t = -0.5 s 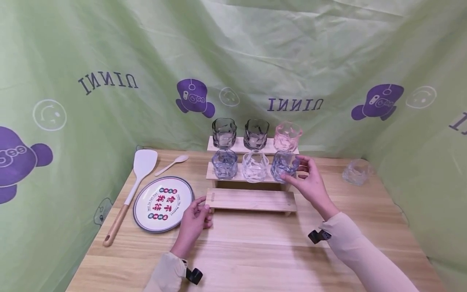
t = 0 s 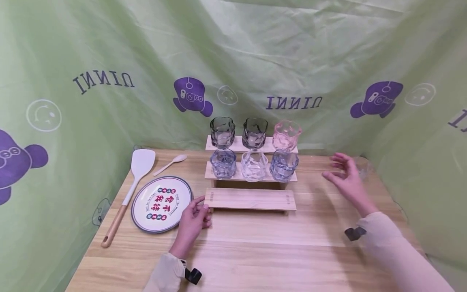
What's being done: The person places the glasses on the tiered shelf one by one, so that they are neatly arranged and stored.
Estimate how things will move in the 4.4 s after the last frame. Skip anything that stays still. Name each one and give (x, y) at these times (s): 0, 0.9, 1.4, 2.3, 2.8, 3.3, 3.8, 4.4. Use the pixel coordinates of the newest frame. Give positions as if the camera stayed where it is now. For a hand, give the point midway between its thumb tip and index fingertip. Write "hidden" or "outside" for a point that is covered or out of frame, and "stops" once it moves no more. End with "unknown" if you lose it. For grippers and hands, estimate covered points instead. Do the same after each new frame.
clear faceted glass: (358, 170) (345, 173) (336, 178) (334, 181) (334, 181) (332, 184) (302, 198) (258, 197)
right hand: (332, 163) (351, 165) (338, 173) (338, 177) (339, 175) (330, 178) (298, 194) (253, 197)

